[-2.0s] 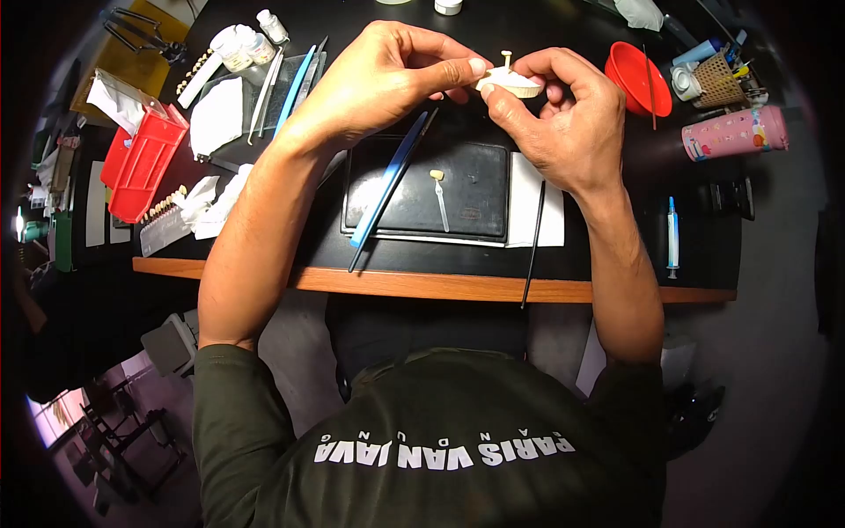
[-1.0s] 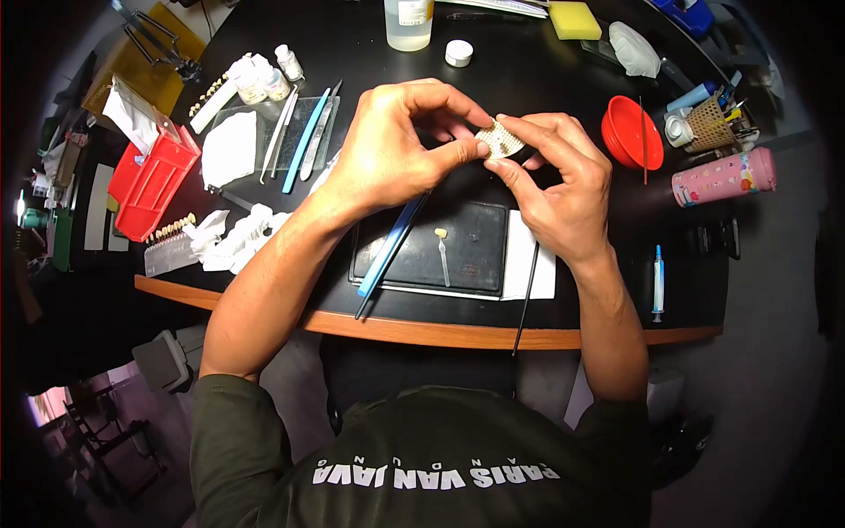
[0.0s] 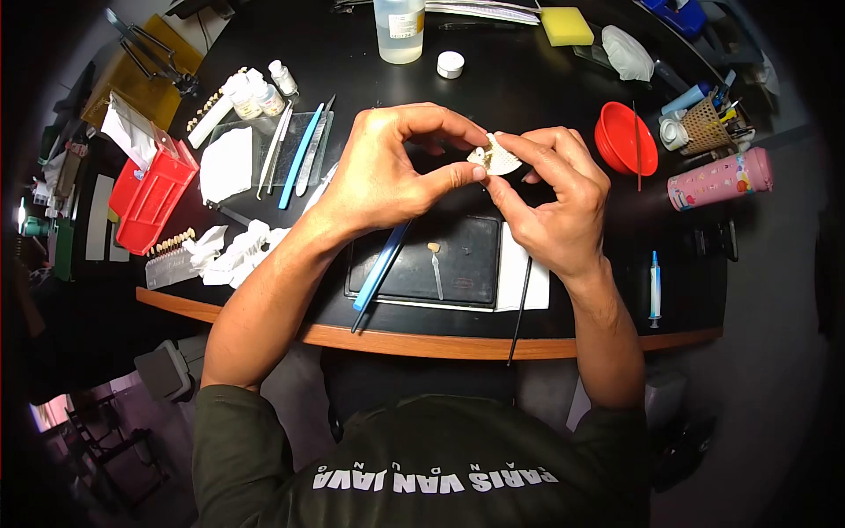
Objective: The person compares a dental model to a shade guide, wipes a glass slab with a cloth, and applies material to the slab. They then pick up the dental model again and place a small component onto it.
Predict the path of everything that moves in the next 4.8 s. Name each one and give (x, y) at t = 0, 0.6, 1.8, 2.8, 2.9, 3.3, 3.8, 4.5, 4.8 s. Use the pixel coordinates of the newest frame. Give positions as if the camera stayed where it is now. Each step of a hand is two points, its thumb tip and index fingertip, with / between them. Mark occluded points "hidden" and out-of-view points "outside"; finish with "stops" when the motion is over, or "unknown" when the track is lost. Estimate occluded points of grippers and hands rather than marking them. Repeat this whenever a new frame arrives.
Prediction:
cream dental model with peg: (500, 158) (561, 186) hidden hidden hidden hidden hidden hidden hidden
red plastic bin: (154, 194) (154, 194) (154, 194) (154, 194) (154, 194) (148, 190) outside outside outside
gray dental shade guide: (172, 264) (172, 264) (172, 264) (165, 286) (162, 290) stops
left hand: (479, 174)/(481, 141) (387, 125)/(398, 102) (200, 338)/(191, 329) (178, 272)/(148, 257) (178, 275)/(146, 257) (143, 220)/(112, 183) (164, 10)/(130, 21) outside (135, 86)/(141, 75)
right hand: (497, 176)/(498, 137) (551, 196)/(566, 165) (446, 159)/(448, 139) (431, 127)/(439, 125) (430, 124)/(437, 123) (431, 128)/(437, 125) (434, 132)/(432, 125) (424, 134)/(432, 117) (427, 124)/(446, 130)

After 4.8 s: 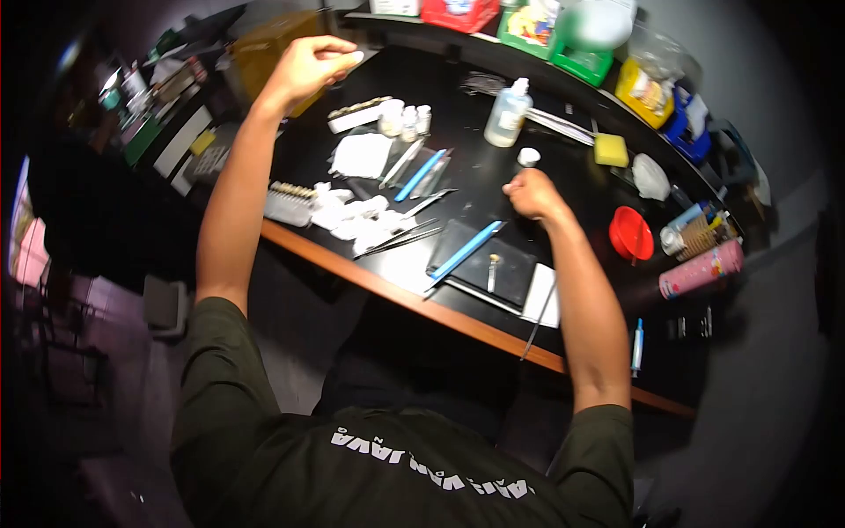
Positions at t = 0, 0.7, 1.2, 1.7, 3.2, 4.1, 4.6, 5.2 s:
gray dental shade guide: (289, 206) (275, 208) (241, 213) (177, 236) (321, 284) (301, 289) (326, 299) (324, 309)
single tooth shade tab: hidden (467, 169) (461, 183) (478, 185) hidden hidden hidden hidden
single tooth shade tab: (492, 273) (492, 273) (492, 273) (492, 273) (492, 273) (398, 271) (325, 269) (318, 278)
left hand: (358, 61)/(356, 56) (276, 205)/(259, 177) (245, 201)/(232, 190) (173, 242)/(151, 233) (325, 275)/(321, 248) (288, 277)/(282, 251) (315, 287)/(309, 259) (317, 291)/(312, 265)
right hand: (503, 192)/(513, 200) (480, 157)/(477, 153) (477, 173)/(474, 164) (501, 177)/(497, 165) (330, 275)/(317, 251) (496, 258)/(502, 256) (342, 256)/(348, 253) (332, 291)/(332, 269)

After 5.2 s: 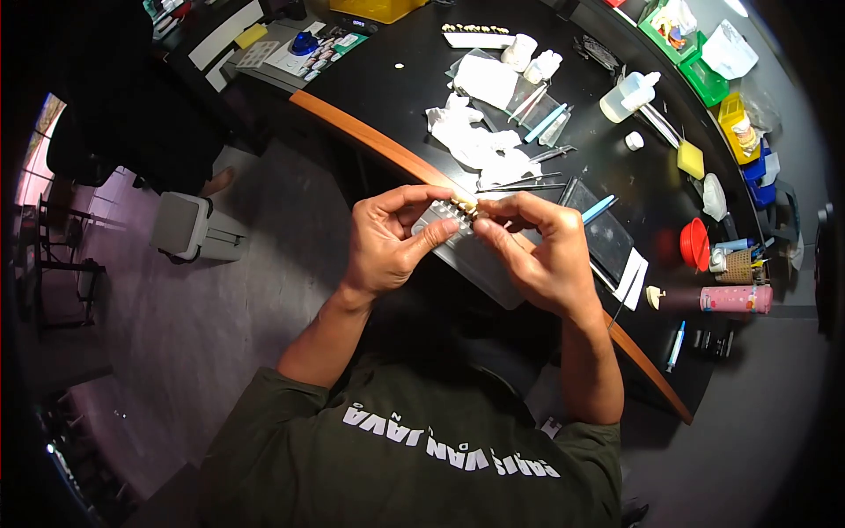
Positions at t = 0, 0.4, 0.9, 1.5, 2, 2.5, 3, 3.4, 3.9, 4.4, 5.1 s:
gray dental shade guide: (473, 252) (580, 248) (672, 301) (660, 308) (664, 312) (663, 312) (664, 313) (664, 314) (663, 313) (662, 313) (474, 1)
small white dental crown: (399, 66) (399, 66) (466, 63) (538, 69) (647, 143) (621, 97) (548, 103) (550, 107) (552, 106) (547, 109) (547, 109)
left hand: (452, 225)/(451, 192) (392, 93)/(389, 77) (403, 64)/(396, 63) (529, 50)/(531, 57) (645, 136)/(640, 140) (614, 87)/(614, 93) (540, 104)/(532, 96) (543, 108)/(535, 101) (543, 104)/(535, 98) (435, 55)/(429, 53) (414, 76)/(410, 72)
right hand: (481, 231)/(483, 204) (592, 268)/(607, 233) (676, 311)/(686, 295) (661, 318)/(674, 310) (663, 322)/(678, 317) (662, 324)/(676, 320) (661, 324)/(677, 321) (662, 323)/(677, 320) (662, 324)/(678, 320) (661, 325)/(676, 318) (485, 3)/outside

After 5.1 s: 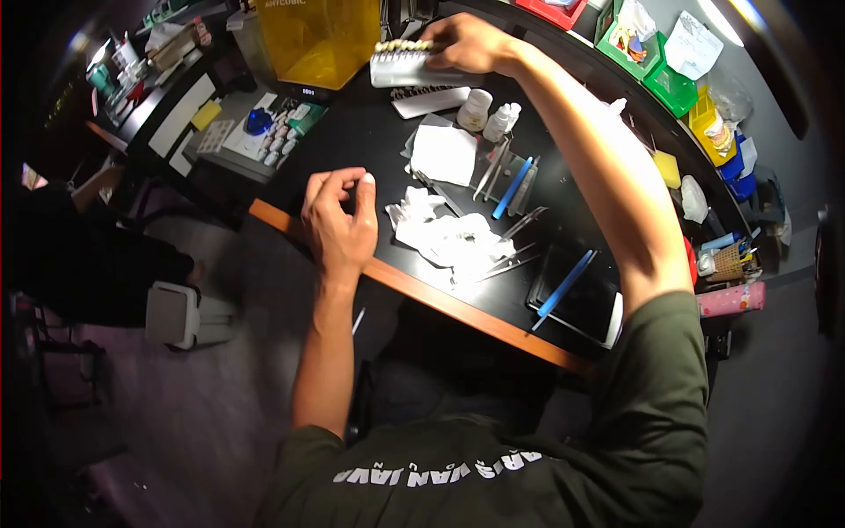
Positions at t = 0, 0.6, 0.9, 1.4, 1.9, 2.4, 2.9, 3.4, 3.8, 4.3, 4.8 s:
gray dental shade guide: (417, 63) (420, 95) stops
left hand: (366, 177)/(362, 171) (374, 181)/(368, 174) (373, 182)/(368, 176) (140, 470)/(130, 429) unknown
right hand: (430, 63)/(421, 49) (432, 84)/(420, 69) (459, 150)/(437, 124) outside/(720, 523) outside/(679, 497) (656, 516)/(668, 464) (569, 506)/(513, 460) (607, 509)/(535, 471) (534, 486)/(526, 475) (552, 476)/(538, 448) (564, 466)/(537, 404)

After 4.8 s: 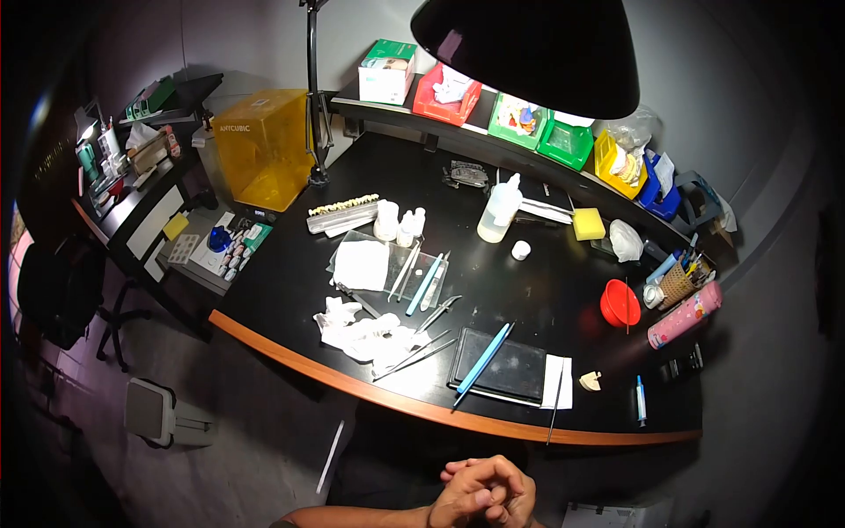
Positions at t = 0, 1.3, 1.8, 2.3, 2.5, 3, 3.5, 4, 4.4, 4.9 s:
cream dental model with peg: (590, 381) (590, 381) (590, 381) (590, 381) (590, 381) (592, 379) (586, 361) stops
left hand: (488, 517)/(521, 500) outside outside (442, 514)/(452, 503) (392, 459)/(396, 458) (302, 322)/(311, 334) (327, 327)/(326, 341) (334, 330)/(330, 336) (337, 331)/(330, 336) (340, 333)/(334, 340)
right hand: (492, 517)/(466, 467) (483, 508)/(476, 487) (503, 500)/(494, 478) (505, 491)/(512, 464) (559, 440)/(562, 437) (586, 387)/(608, 366) (584, 371)/(598, 350) (595, 370)/(604, 360) (521, 405)/(531, 375) (526, 391)/(536, 363)

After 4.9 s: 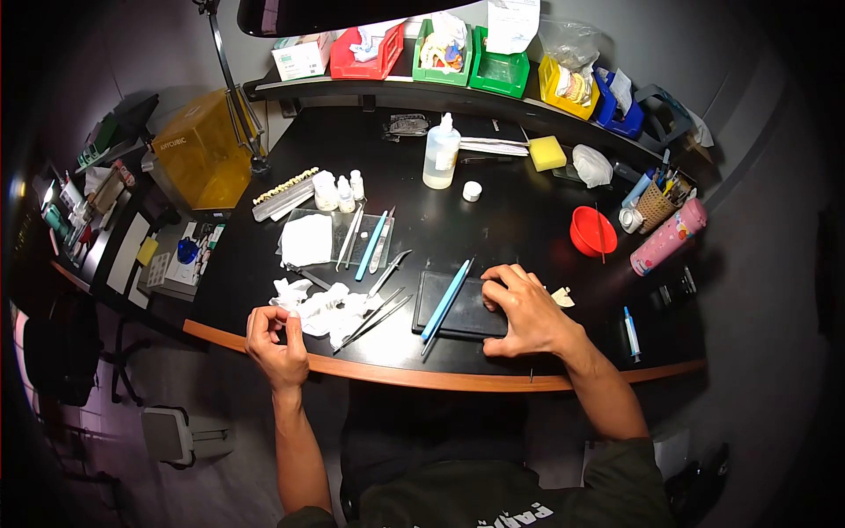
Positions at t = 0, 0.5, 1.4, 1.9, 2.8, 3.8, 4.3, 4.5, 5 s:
flat black palette case: (462, 306) (475, 259) (481, 234) stops
thin black brush: (531, 374) (531, 374) (531, 374) (539, 267) (496, 238) (501, 231) stops
crumpled white tissue: (325, 309) (325, 309) (325, 309) (325, 309) (325, 309) (345, 321) (339, 322) stops
metal tweezers: (371, 319) (371, 319) (371, 319) (371, 319) (371, 319) (379, 339) (417, 329) stops
left hand: (291, 314)/(287, 321) (293, 314)/(288, 322) (292, 314)/(286, 323) (294, 316)/(287, 326) (297, 314)/(289, 326) (300, 329)/(303, 325) (293, 331)/(300, 330) (317, 324)/(308, 327) (320, 331)/(326, 319)
right hand: (493, 341)/(499, 309) (500, 289)/(509, 258) (547, 226)/(544, 216) (548, 253)/(545, 247) (495, 227)/(504, 224) (419, 335)/(408, 327) (456, 327)/(447, 318) stops

